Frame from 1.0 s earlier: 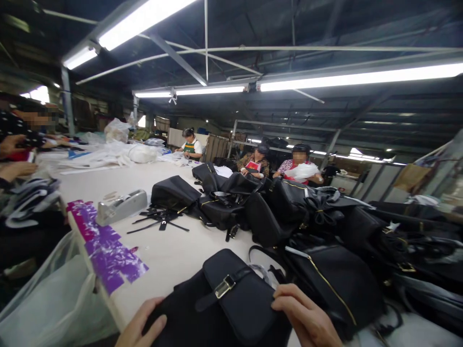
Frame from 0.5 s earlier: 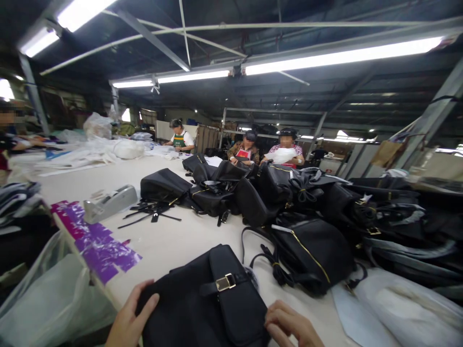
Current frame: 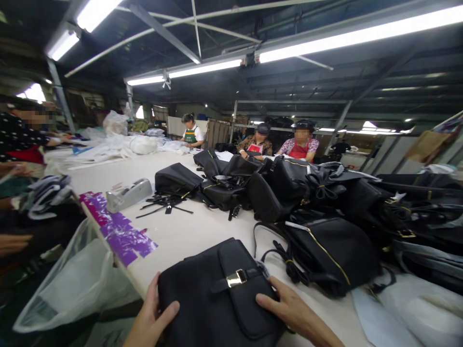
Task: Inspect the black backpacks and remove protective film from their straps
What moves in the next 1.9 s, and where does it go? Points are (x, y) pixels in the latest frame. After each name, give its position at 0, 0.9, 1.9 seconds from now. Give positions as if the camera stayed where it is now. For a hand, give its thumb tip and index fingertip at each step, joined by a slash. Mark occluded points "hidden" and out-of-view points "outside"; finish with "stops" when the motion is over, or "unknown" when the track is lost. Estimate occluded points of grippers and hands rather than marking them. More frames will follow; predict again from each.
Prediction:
black backpack with gold buckle: (216, 299) (229, 259) (219, 243)
left hand: (172, 294)/(158, 274) (237, 275)/(217, 230) (212, 224)/(213, 219)
right hand: (258, 294)/(260, 292) (240, 222)/(230, 221) (242, 267)/(237, 268)

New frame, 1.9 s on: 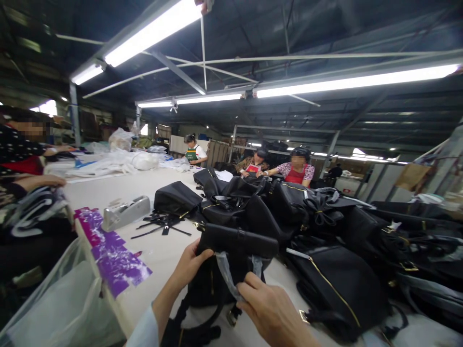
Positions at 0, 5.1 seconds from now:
black backpack with gold buckle: (221, 270) (226, 247)

